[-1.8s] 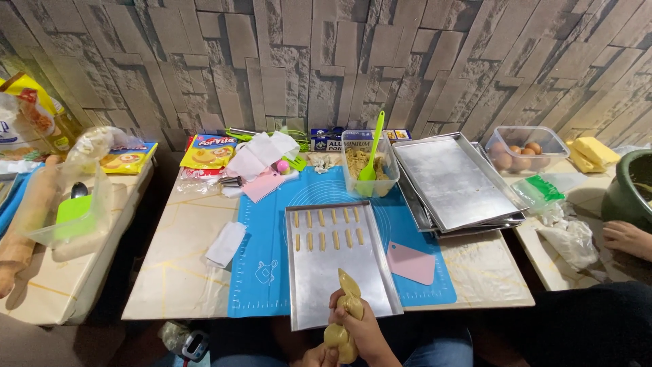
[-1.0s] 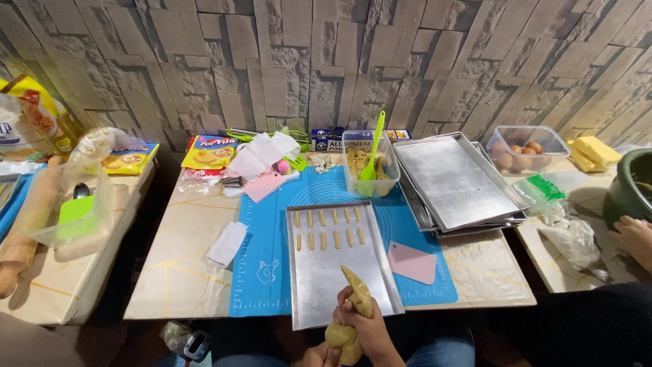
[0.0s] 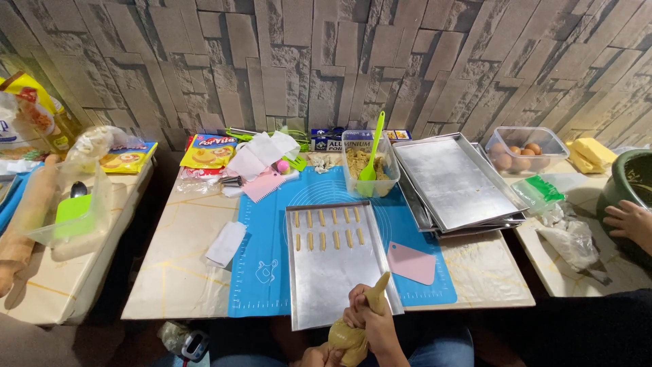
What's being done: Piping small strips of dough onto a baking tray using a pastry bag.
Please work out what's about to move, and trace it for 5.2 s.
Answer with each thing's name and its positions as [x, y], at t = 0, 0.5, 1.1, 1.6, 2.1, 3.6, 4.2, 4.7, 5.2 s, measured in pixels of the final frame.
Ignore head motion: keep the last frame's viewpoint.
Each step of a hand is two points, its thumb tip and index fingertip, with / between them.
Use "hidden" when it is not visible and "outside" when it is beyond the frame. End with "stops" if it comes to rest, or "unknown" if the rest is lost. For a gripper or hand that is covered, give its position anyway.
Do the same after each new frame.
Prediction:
dough-filled pastry bag: [360, 321] [358, 322] [357, 291] [356, 300] [358, 291] [350, 293] [352, 302] [343, 314] [325, 312]
left hand: [345, 346]/[344, 356] [345, 347]/[343, 366] [335, 321]/[338, 335] [341, 323]/[331, 348] [337, 322]/[341, 328] [344, 318]/[335, 340] [342, 342]/outside [341, 366]/outside [330, 357]/outside
right hand: [355, 291]/[352, 304] [366, 280]/[359, 288] [366, 265]/[358, 273] [363, 275]/[353, 285] [366, 269]/[356, 281] [348, 276]/[338, 267] [350, 282]/[347, 287] [336, 290]/[333, 274] [325, 277]/[313, 278]

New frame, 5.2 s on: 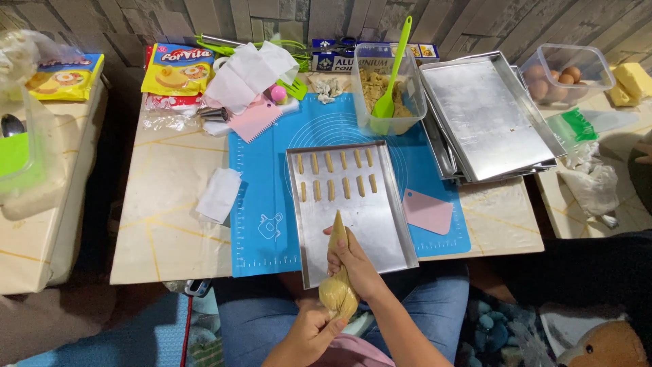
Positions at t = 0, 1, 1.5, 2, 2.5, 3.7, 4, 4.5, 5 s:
dough-filled pastry bag: [339, 271] [321, 262] [318, 260] [318, 262] [318, 264] [321, 274] [321, 275] [327, 276] [333, 264]
left hand: [346, 317]/[323, 335] [318, 286]/[295, 308] [317, 283]/[295, 304] [318, 286]/[299, 307] [318, 287]/[302, 310] [322, 299]/[302, 322] [323, 299]/[300, 322] [329, 302]/[302, 323] [339, 292]/[317, 314]
right hand: [339, 237]/[323, 234] [314, 231]/[309, 242] [309, 230]/[308, 244] [310, 234]/[310, 249] [311, 237]/[310, 252] [312, 246]/[309, 262] [312, 247]/[313, 264] [317, 255]/[310, 262] [324, 236]/[320, 246]

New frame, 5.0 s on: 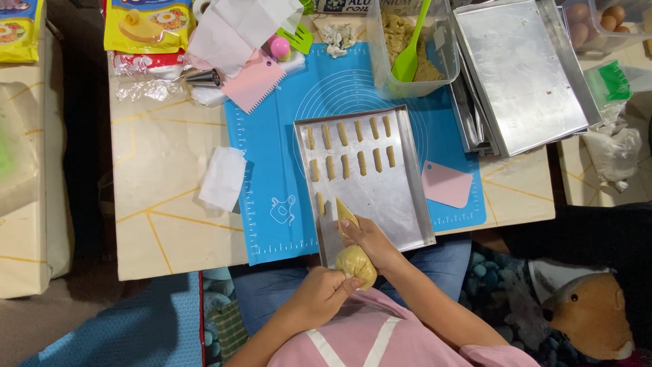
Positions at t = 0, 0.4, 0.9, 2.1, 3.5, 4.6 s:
dough-filled pastry bag: [352, 250] [350, 243] [350, 245] [352, 253] [355, 260] [367, 251]
left hand: [362, 281]/[340, 301] [360, 275]/[339, 297] [361, 276]/[340, 297] [361, 282]/[339, 303] [364, 290]/[342, 310] [376, 283]/[352, 305]
right hand: [342, 220]/[335, 227] [339, 214]/[337, 225] [338, 215]/[340, 229] [340, 222]/[343, 235] [342, 230]/[347, 244] [355, 220]/[353, 234]

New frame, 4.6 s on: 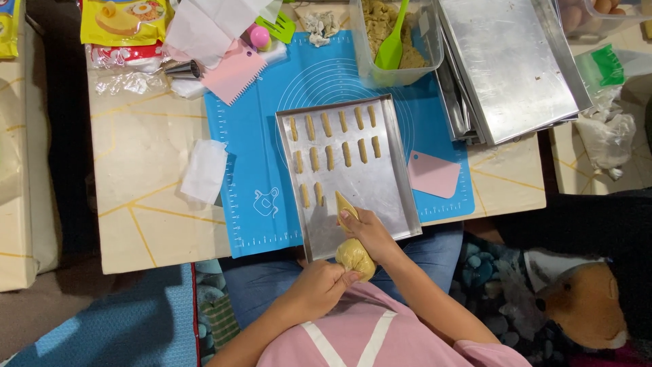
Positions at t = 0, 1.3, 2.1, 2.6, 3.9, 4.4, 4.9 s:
dough-filled pastry bag: [351, 242] [349, 234] [350, 239] [351, 242] [354, 248] [364, 240] [377, 239]
left hand: [360, 273]/[336, 295] [358, 264]/[333, 285] [358, 268]/[337, 289] [358, 271]/[334, 292] [362, 274]/[340, 296] [366, 271]/[340, 284] [376, 271]/[353, 288]
right hand: [340, 210]/[339, 225] [338, 204]/[342, 219] [339, 209]/[342, 224] [340, 212]/[344, 226] [341, 218]/[348, 234] [384, 210]/[354, 205] [384, 218]/[369, 195]

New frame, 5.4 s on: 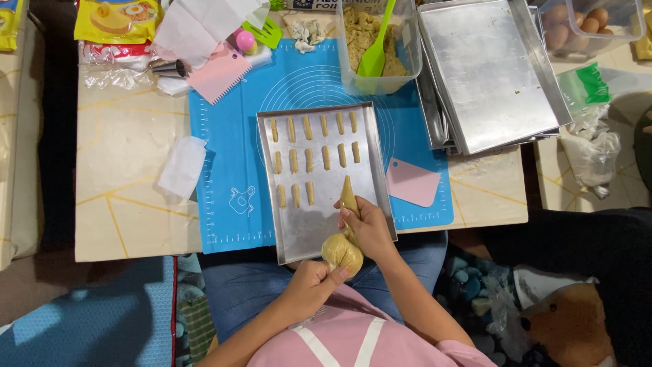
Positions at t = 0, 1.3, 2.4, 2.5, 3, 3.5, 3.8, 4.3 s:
left hand: [349, 269]/[323, 291] [341, 257]/[316, 279] [344, 259]/[321, 281] [345, 259]/[321, 282] [346, 262]/[322, 283] [347, 265]/[318, 285] [348, 266]/[321, 288] [349, 269]/[322, 292]
right hand: [343, 209]/[336, 207] [332, 204]/[344, 218] [335, 206]/[344, 218] [335, 206]/[345, 220] [334, 209]/[344, 223] [335, 211]/[348, 228] stops

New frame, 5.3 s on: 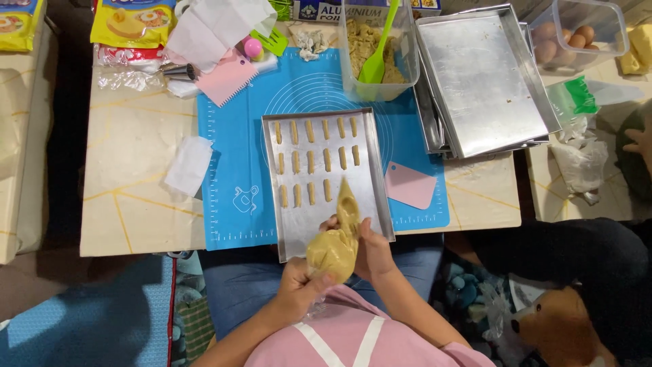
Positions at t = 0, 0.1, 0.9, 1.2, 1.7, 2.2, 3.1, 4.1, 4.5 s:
dough-filled pastry bag: [336, 243] [324, 243] [331, 242] [335, 239] [333, 235] [337, 228] [348, 234] [350, 226] [351, 228]
left hand: [332, 275]/[318, 291] [316, 267]/[306, 290] [312, 266]/[304, 289] [328, 264]/[311, 291] [324, 256]/[309, 284] [327, 253]/[309, 279] [349, 257]/[325, 277] [351, 247]/[333, 276] [351, 248]/[331, 278]
right hand: [367, 218]/[329, 225] [363, 227]/[315, 231] [343, 229]/[333, 216] [343, 210]/[337, 217] [346, 216]/[329, 186] [381, 190]/[337, 177] [352, 207]/[350, 202] [346, 201]/[354, 208] [347, 203]/[354, 211]

